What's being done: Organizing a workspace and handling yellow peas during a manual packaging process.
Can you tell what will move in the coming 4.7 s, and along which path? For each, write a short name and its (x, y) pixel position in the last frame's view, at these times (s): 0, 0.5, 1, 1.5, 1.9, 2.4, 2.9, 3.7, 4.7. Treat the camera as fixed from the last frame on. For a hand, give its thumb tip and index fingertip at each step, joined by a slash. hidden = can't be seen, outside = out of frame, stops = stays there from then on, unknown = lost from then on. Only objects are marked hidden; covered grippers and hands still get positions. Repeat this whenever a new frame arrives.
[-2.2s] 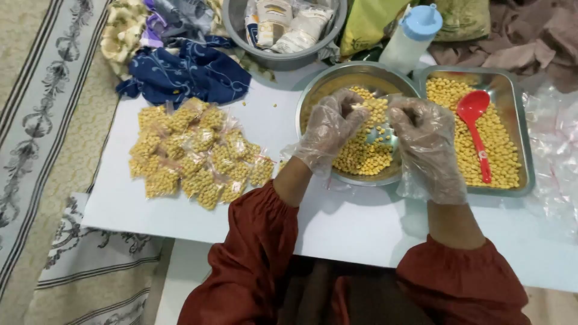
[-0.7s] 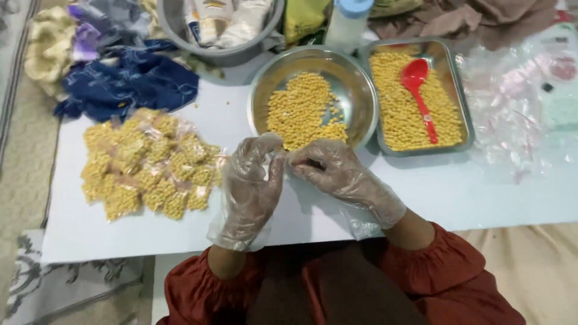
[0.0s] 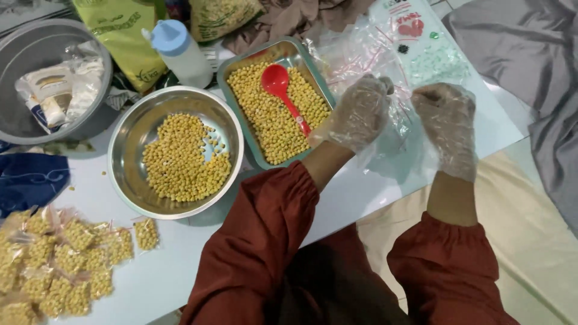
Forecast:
small clear zip bag: hidden (388, 96) (391, 82) (221, 122) (174, 151) (150, 146) (142, 152) (150, 151) (153, 146)
left hand: (361, 77)/(365, 82) (381, 100)/(376, 89) (386, 78)/(387, 79) (221, 127)/(222, 125) (171, 155)/(172, 149) (147, 149)/(153, 152) (156, 152)/(157, 153) (162, 151)/(164, 152) (165, 149)/(171, 147)
right hand: (418, 99)/(415, 93) (391, 100)/(395, 87) (401, 73)/(401, 68) (215, 107)/(213, 109) (178, 146)/(168, 138) (157, 160)/(146, 149) (157, 158)/(142, 149) (153, 161)/(140, 155) (163, 153)/(147, 149)

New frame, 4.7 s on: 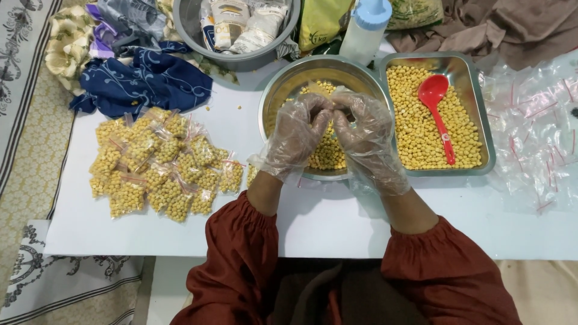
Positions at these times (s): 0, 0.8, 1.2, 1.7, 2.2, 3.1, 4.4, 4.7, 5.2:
right hand: (336, 107)/(331, 97) (339, 108)/(334, 91) (345, 106)/(340, 87) (339, 108)/(339, 89) (342, 107)/(339, 86) (337, 108)/(339, 84) (332, 109)/(334, 77) (331, 109)/(336, 76) (336, 107)/(339, 77)

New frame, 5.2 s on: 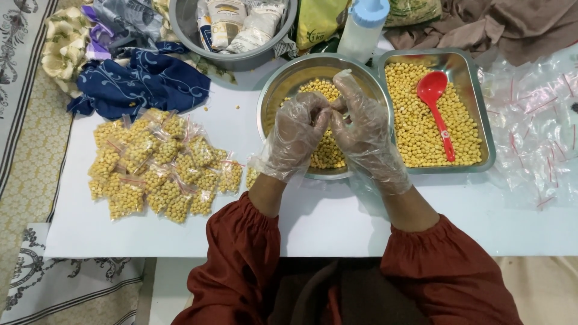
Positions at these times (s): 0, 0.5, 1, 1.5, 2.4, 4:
left hand: (328, 107)/(329, 107) (322, 102)/(329, 99) (345, 112)/(334, 90) (344, 113)/(327, 91) (323, 109)/(318, 118) (322, 115)/(309, 84)
right hand: (333, 106)/(335, 75) (344, 102)/(343, 77) (337, 112)/(337, 88) (334, 111)/(339, 83) (334, 105)/(335, 92) (336, 96)/(333, 91)

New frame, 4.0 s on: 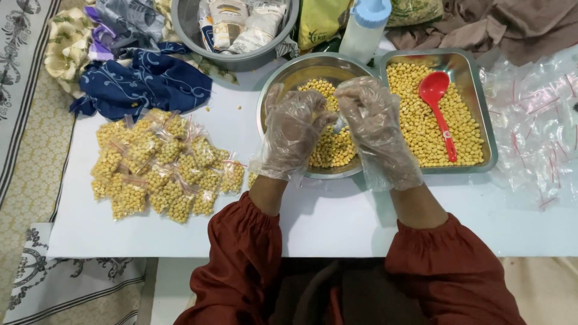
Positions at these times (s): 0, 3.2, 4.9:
small clear zip bag: (325, 110) (313, 123) (312, 124)
left hand: (324, 115)/(311, 85) (322, 123)/(314, 118) (321, 125)/(314, 121)
right hand: (338, 97)/(335, 91) (341, 127)/(336, 128) (329, 137)/(328, 140)

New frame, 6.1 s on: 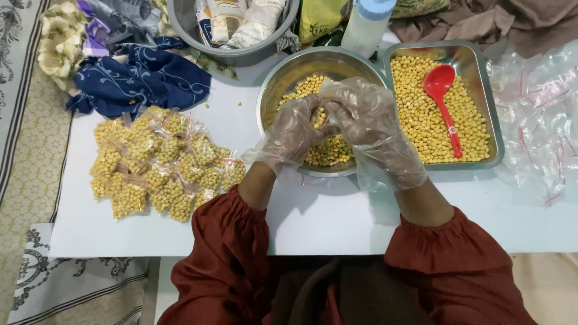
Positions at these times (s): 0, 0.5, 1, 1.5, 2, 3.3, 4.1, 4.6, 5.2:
small clear zip bag: (317, 116) (312, 118) (319, 113) (304, 104) (312, 111) (311, 117) (313, 118) stops
left hand: (338, 125)/(330, 110) (324, 115)/(313, 115) (340, 121)/(326, 115) (334, 102)/(318, 98) (328, 108)/(324, 103) (326, 107)/(309, 112) (321, 112)/(305, 121) (333, 122)/(323, 121) (329, 123)/(316, 120)
right hand: (326, 100)/(324, 94) (353, 99)/(356, 95) (335, 97)/(333, 94) (340, 95)/(328, 91) (325, 113)/(314, 113) (323, 139)/(318, 133) (328, 131)/(334, 119) (324, 112)/(318, 102) (336, 133)/(330, 133)

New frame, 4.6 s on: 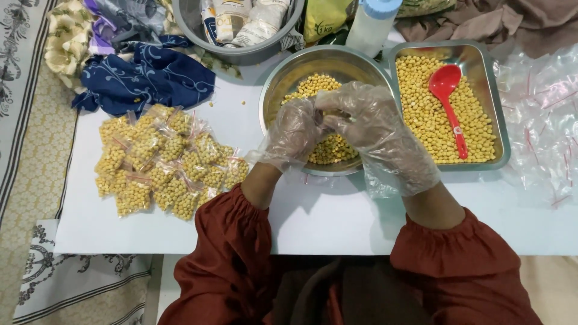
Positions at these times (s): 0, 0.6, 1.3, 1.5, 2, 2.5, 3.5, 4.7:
left hand: (336, 121)/(326, 121) (332, 123)/(320, 119) (324, 116)/(313, 121) (332, 124)/(319, 118) (326, 115)/(318, 113) (336, 125)/(328, 122) (335, 119)/(332, 110) (320, 114)/(307, 113)
right hand: (327, 111)/(321, 101) (339, 132)/(333, 132) (341, 125)/(342, 119) (343, 113)/(342, 118) (338, 128)/(333, 108) (336, 104)/(331, 105) (338, 104)/(330, 100) (330, 145)/(323, 126)

